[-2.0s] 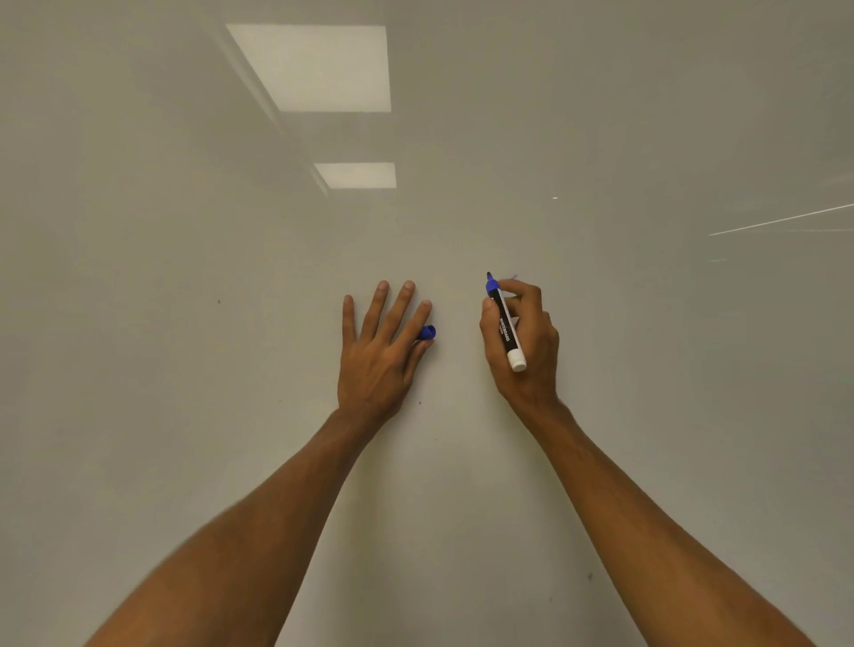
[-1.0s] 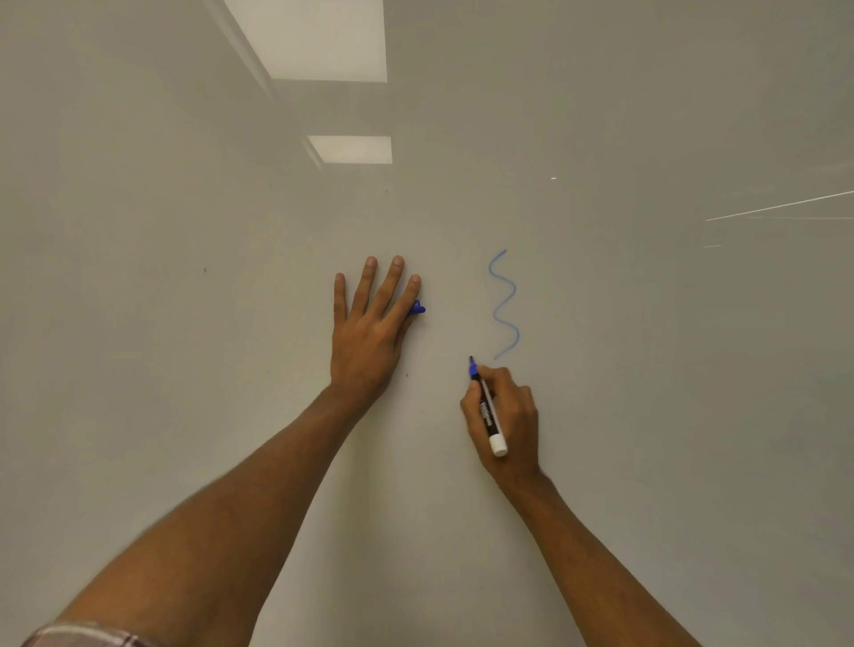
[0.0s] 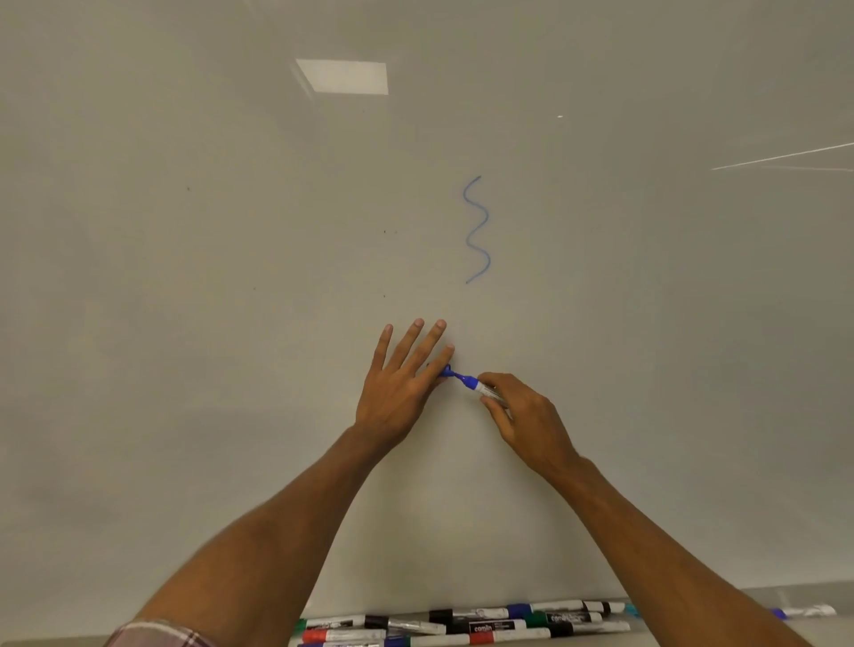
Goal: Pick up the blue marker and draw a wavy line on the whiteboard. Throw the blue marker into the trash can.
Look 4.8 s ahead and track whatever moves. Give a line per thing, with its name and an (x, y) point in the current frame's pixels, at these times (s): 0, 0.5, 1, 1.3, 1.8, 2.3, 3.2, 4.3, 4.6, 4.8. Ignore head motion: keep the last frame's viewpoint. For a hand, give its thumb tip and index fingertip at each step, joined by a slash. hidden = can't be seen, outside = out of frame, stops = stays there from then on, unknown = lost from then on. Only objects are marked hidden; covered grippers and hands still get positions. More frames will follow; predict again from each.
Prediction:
blue marker with black label: (484, 390) (503, 419) (559, 473) (601, 523) outside outside outside outside outside outside
blue marker cap: (446, 371) (482, 415) (541, 468) (575, 512) outside outside outside outside outside outside
left hand: (437, 371)/(446, 337) (461, 418)/(481, 384) (525, 471)/(529, 459) (555, 522)/(565, 506) outside outside outside outside outside outside
right hand: (481, 401)/(481, 379) (504, 426)/(498, 407) (560, 476)/(554, 460) (591, 521)/(586, 506) outside outside outside outside outside outside

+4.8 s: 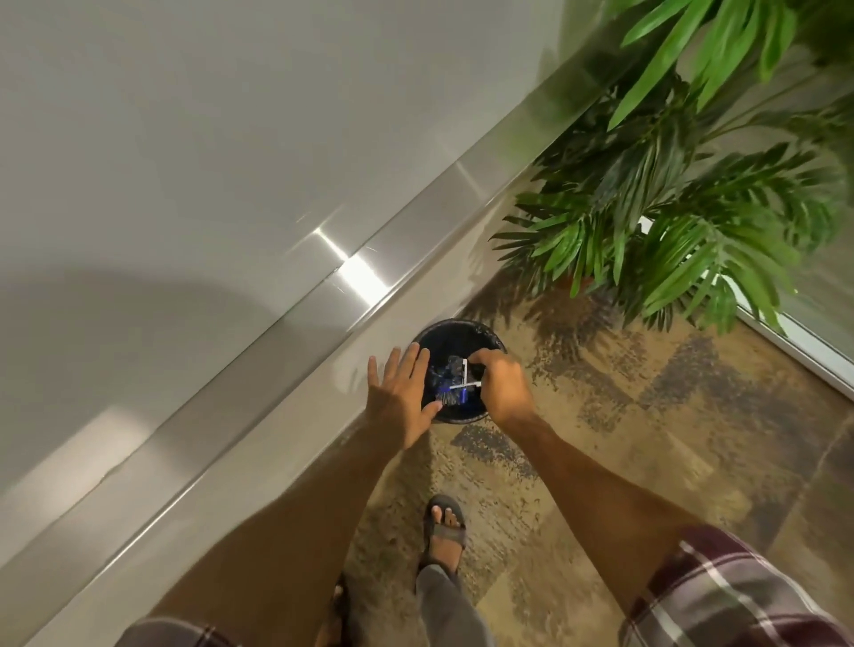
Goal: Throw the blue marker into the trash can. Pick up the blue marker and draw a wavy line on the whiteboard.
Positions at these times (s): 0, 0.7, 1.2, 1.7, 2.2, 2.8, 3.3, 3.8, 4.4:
left hand: (434, 427)/(418, 366) (423, 453)/(404, 382) (344, 618)/(300, 498) outside/(51, 645) outside unknown
right hand: (488, 375)/(472, 356) (446, 431)/(455, 388) outside/(374, 507) outside/(165, 609) unknown

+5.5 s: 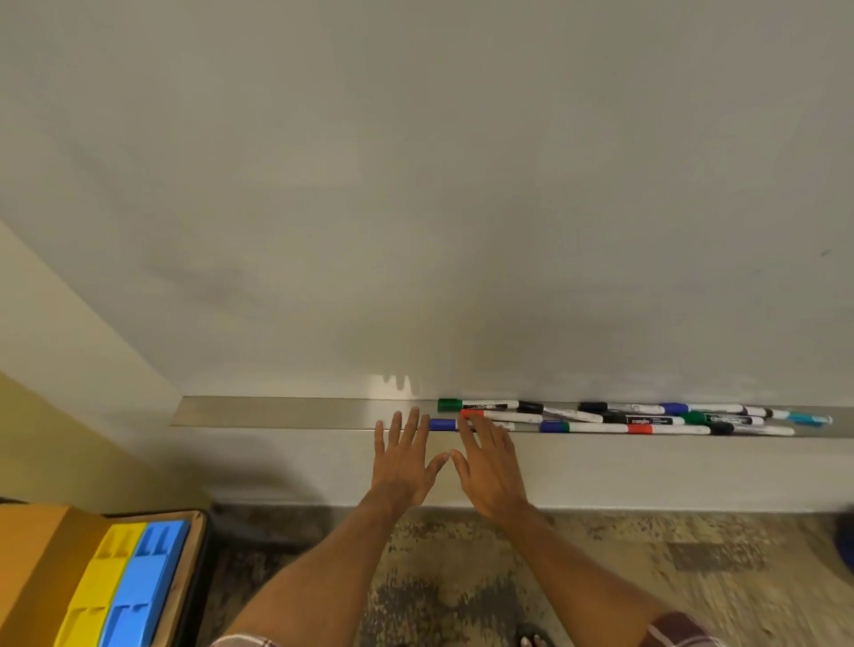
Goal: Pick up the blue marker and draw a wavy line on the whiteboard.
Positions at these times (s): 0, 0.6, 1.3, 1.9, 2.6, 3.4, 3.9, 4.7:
blue marker with white barrel: (463, 426) (447, 425) (466, 426) (529, 430) (640, 258) outside outside outside
blue marker cap: (442, 424) (427, 425) (444, 427) (495, 423) (565, 269) outside outside outside
left hand: (451, 449)/(426, 410) (432, 449)/(411, 410) (436, 428)/(444, 411) (478, 428)/(489, 412) (589, 283)/(577, 223) outside outside outside
right hand: (447, 475)/(461, 440) (453, 436)/(446, 409) (443, 435)/(440, 409) (508, 433)/(496, 404) (669, 269)/(661, 230) outside outside outside

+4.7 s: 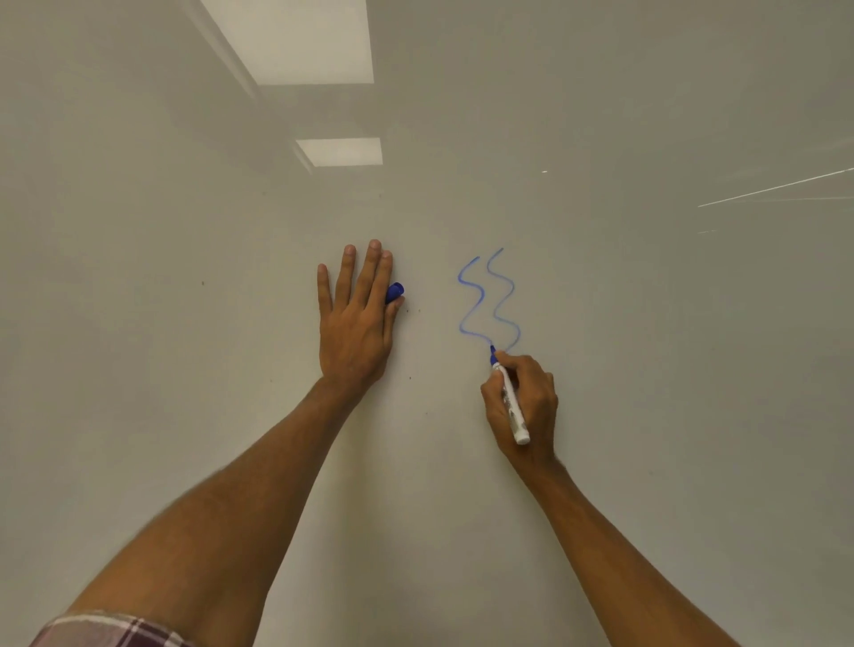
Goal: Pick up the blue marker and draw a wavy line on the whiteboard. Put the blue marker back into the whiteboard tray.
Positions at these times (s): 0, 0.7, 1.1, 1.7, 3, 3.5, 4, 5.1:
blue marker with white barrel: (508, 396) (472, 460) (501, 497) (492, 550) outside outside outside outside
blue marker cap: (394, 292) (418, 386) (432, 485) (464, 547) outside outside outside outside
left hand: (396, 293)/(381, 254) (417, 394)/(410, 349) (430, 494)/(424, 451) (452, 556)/(456, 511) outside outside outside outside
right hand: (502, 372)/(498, 365) (495, 457)/(464, 429) (502, 512)/(499, 505) (486, 566)/(482, 552) outside outside outside outside

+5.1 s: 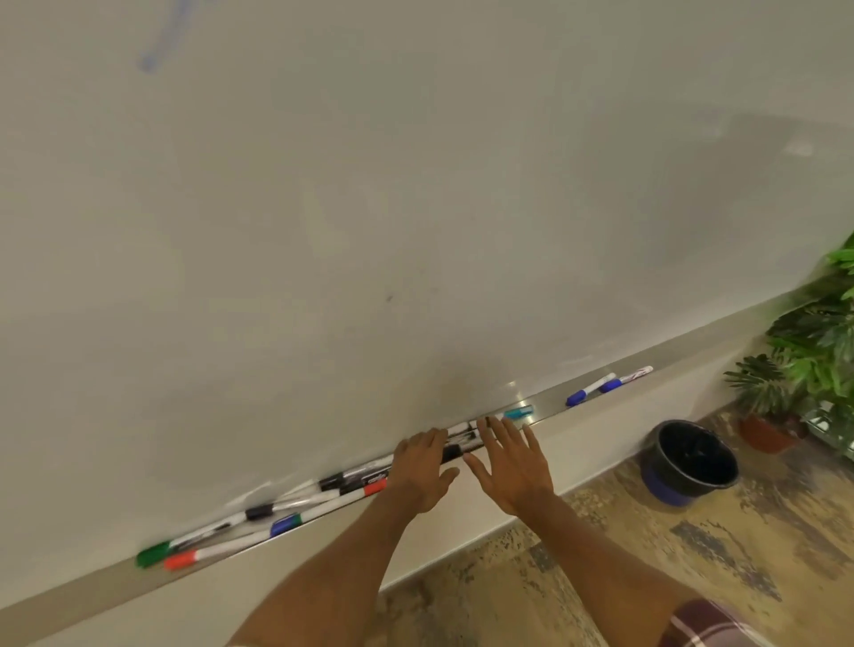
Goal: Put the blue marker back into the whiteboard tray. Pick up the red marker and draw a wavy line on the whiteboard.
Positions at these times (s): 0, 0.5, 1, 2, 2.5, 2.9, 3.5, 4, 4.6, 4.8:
red marker: (218, 548) (218, 548) (218, 548) (190, 573) (191, 574) (207, 573) (249, 552) (250, 564) (220, 420) (166, 311)
red marker cap: (180, 560) (180, 560) (180, 560) (180, 560) (184, 572) (188, 577) (231, 548) (204, 501) (164, 435) (109, 325)
left hand: (456, 461)/(444, 424) (324, 547)/(308, 498) (153, 628)/(159, 554) (143, 611)/(136, 568) (146, 639)/(156, 599) (127, 645)/(132, 631) (179, 599)/(182, 587) (182, 608)/(180, 602) (129, 456)/(122, 399) (63, 340)/(46, 267)
right hand: (469, 447)/(485, 429) (315, 540)/(349, 511) (164, 628)/(214, 541) (177, 585)/(177, 556) (128, 603)/(152, 579) (131, 602)/(149, 586) (185, 578)/(201, 567) (172, 599)/(192, 574) (201, 437)/(189, 423) (134, 315)/(101, 280)

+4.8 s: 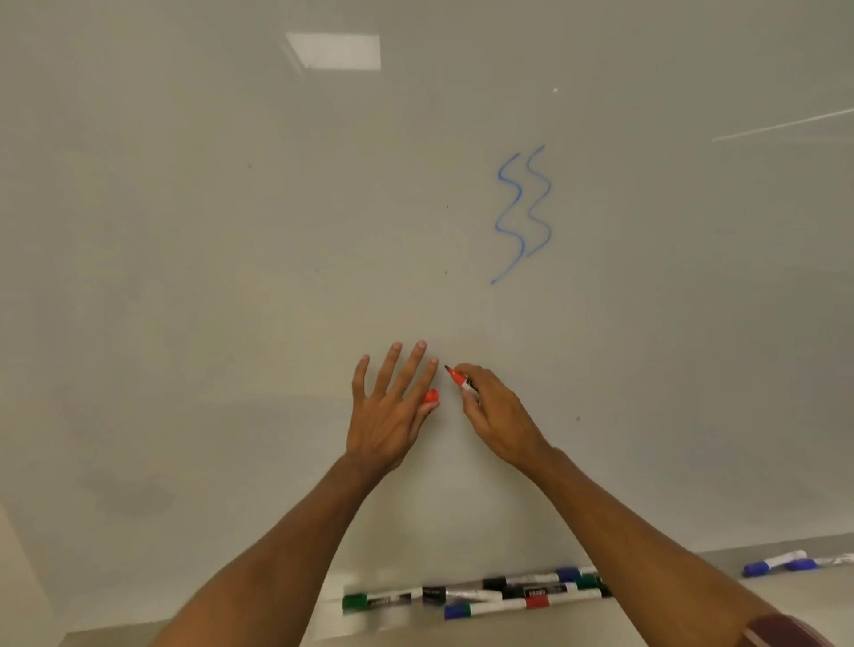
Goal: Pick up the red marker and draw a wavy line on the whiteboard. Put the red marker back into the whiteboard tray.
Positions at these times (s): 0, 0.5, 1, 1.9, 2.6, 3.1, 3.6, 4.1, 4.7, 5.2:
red marker: (471, 392) (476, 229) (502, 204) (503, 307) (452, 367) (449, 444) (432, 474) (460, 513) (556, 581) (693, 560)
red marker cap: (431, 396) (419, 207) (416, 201) (417, 205) (404, 336) (395, 429) (411, 471) (435, 512) (533, 580) (670, 567)
left hand: (432, 398)/(427, 360) (423, 211)/(413, 164) (416, 207)/(408, 155) (417, 209)/(409, 161) (404, 336)/(403, 296) (396, 430)/(396, 393) (394, 486)/(403, 451) (397, 552)/(405, 537) (520, 592)/(518, 585) (659, 570)/(651, 558)
right hand: (466, 391)/(454, 370) (493, 233)/(477, 202) (489, 183)/(498, 163) (493, 290)/(493, 279) (462, 367)/(444, 342) (442, 449)/(434, 432) (427, 481)/(417, 466) (447, 513)/(436, 505) (545, 588)/(534, 568) (685, 573)/(677, 557)

